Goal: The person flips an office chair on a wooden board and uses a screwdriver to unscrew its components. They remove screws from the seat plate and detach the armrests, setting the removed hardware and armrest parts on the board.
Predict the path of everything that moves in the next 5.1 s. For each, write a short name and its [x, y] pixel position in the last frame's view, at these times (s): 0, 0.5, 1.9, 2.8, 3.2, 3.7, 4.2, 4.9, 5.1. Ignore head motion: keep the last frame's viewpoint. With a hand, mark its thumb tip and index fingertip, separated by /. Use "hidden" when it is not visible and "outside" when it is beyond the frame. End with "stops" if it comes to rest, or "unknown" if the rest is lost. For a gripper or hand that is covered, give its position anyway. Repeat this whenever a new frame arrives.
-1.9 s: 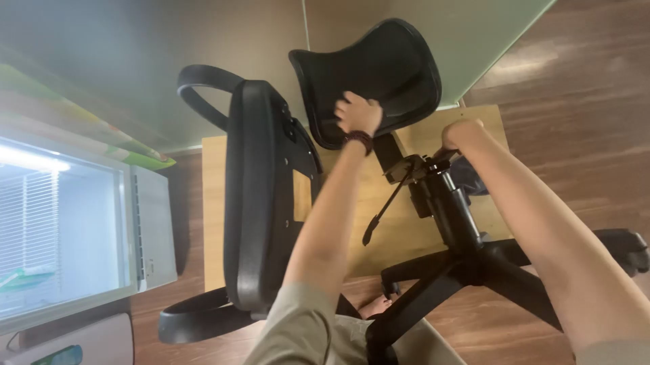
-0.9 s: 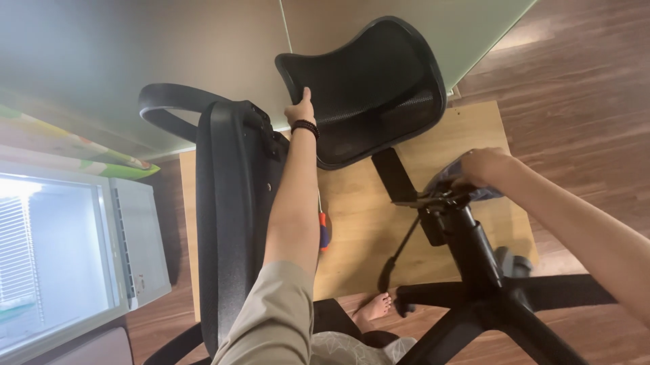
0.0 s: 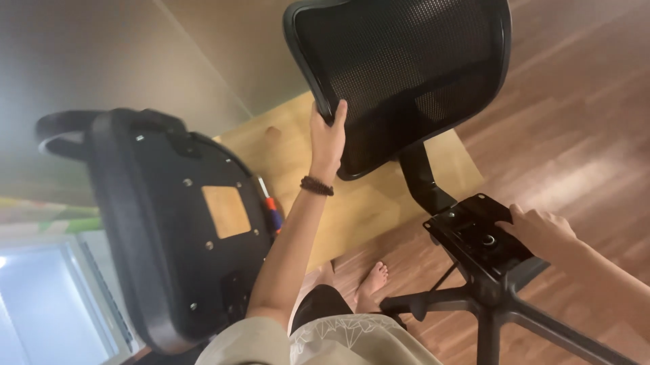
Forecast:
office chair frame with mesh backrest and wheeled base: [421, 182] [539, 195] [551, 201] [554, 197] [571, 190] stops
orange and blue screwdriver: [271, 206] [271, 206] [271, 206] [271, 206] [271, 206] [271, 206] [271, 206] [242, 263] [233, 269]
left hand: [343, 101]/[335, 94] [549, 142]/[534, 125] [556, 176]/[565, 160] [535, 170]/[544, 158] [502, 203]/[508, 171] [320, 272]/[328, 255] outside outside outside
right hand: [524, 233]/[499, 223] [531, 279]/[546, 280] [464, 276]/[483, 276] [458, 262]/[474, 262] [457, 242]/[457, 239] [408, 274]/[398, 261] [222, 260]/[229, 244] [270, 261]/[289, 251] [268, 259]/[278, 249]

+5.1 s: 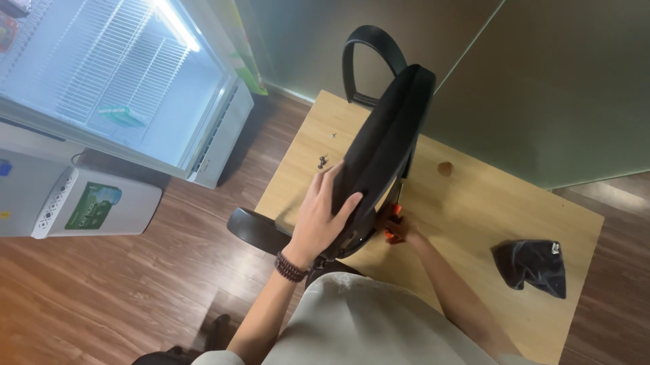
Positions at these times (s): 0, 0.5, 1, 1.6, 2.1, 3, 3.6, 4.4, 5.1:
black chair seat with armrests: [378, 162] [364, 163] [357, 156] [354, 162] [363, 166] [429, 159] [529, 231] [466, 199] [457, 201]
orange and blue screwdriver: [394, 215] [441, 163] [439, 71] [410, 65] [407, 60] [602, 135] outside [630, 233] [597, 233]
left hand: [360, 195]/[340, 162] [350, 242]/[305, 198] [339, 240]/[283, 211] [333, 244]/[289, 229] [334, 253]/[292, 241] [335, 99]/[306, 80] [485, 117]/[466, 115] [416, 108]/[394, 108] [413, 114]/[393, 116]
right hand: [385, 221]/[390, 221] [422, 161]/[419, 159] [420, 66]/[418, 57] [399, 77]/[392, 72] [404, 73]/[395, 76] [581, 131]/[576, 130] outside [606, 216]/[590, 219] [574, 219]/[559, 226]

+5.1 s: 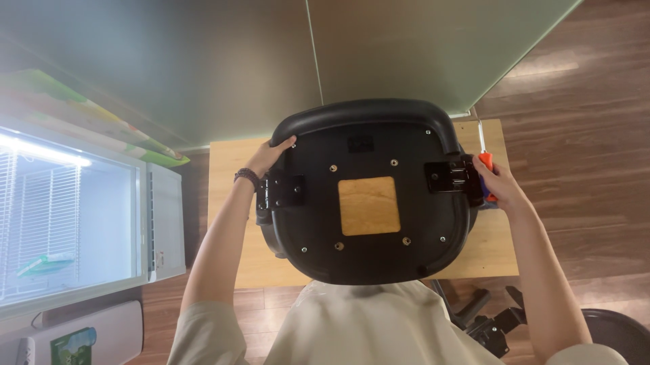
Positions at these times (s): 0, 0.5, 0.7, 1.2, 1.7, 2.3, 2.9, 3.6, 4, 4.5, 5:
black chair seat with armrests: [371, 193] [372, 190] [372, 190] [362, 197] stops
orange and blue screwdriver: [485, 164] [477, 161] [474, 162] [348, 145] [255, 145] [269, 174] [257, 178] [236, 185] [236, 180] [238, 183] [241, 184]
left hand: [295, 138]/[287, 144] [292, 140]/[278, 142] [290, 152]/[273, 143] [294, 204]/[250, 196] [290, 208]/[250, 203] [278, 209]/[255, 203] [264, 199]/[274, 208] [263, 199]/[273, 205] stops
right hand: [475, 157]/[470, 167] [465, 163]/[471, 169] [462, 167]/[474, 174] [355, 160]/[355, 131] [259, 157]/[261, 130] [263, 176]/[265, 164] [248, 180]/[255, 166] [237, 193]/[225, 179] [231, 176]/[216, 152] [231, 171]/[219, 149] [227, 179]/[220, 167]

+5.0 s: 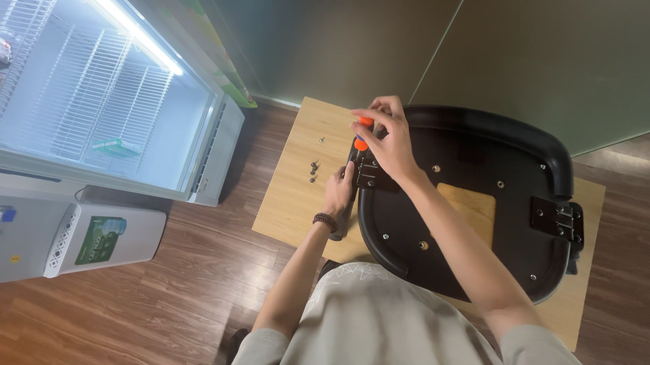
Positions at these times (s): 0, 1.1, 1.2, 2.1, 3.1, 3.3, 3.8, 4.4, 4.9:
right hand: [351, 128]/[352, 114] [363, 121]/[358, 111] [364, 120]/[357, 110] [353, 126]/[354, 115] [356, 127]/[363, 116] [362, 121]/[361, 105] [357, 123]/[352, 110] [359, 122]/[356, 111] [351, 132]/[357, 116]

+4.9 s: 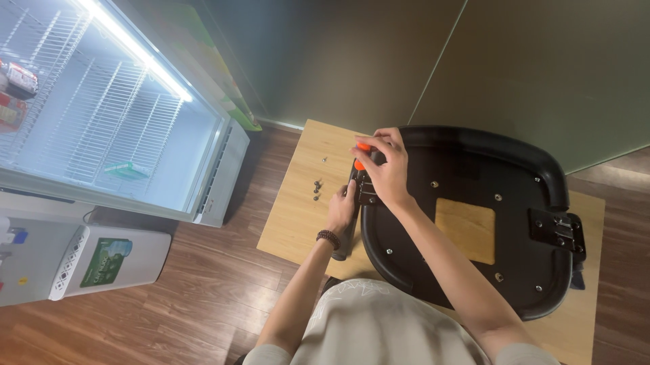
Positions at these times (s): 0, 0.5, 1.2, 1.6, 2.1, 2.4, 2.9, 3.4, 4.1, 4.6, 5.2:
right hand: [352, 153]/[357, 138] [358, 147]/[363, 135] [362, 147]/[358, 134] [358, 148]/[356, 134] [363, 153]/[364, 142] [359, 161]/[365, 148] [369, 153]/[361, 143] [372, 153]/[373, 140] [375, 156]/[371, 147] stops

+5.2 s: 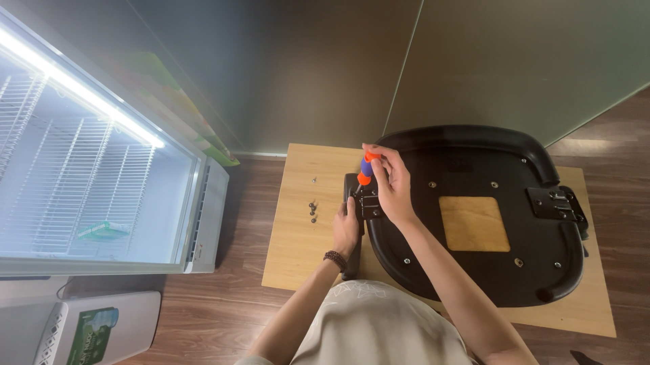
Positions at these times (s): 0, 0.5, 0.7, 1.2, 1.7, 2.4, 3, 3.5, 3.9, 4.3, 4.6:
right hand: [372, 162]/[370, 152] [372, 161]/[372, 153] [376, 159]/[370, 151] [375, 158]/[371, 148] [368, 164]/[370, 157] [363, 163]/[366, 154] [366, 158]/[371, 147] [365, 156]/[360, 144] [355, 160]/[361, 151] [368, 155]/[363, 146] [365, 157]/[362, 140]

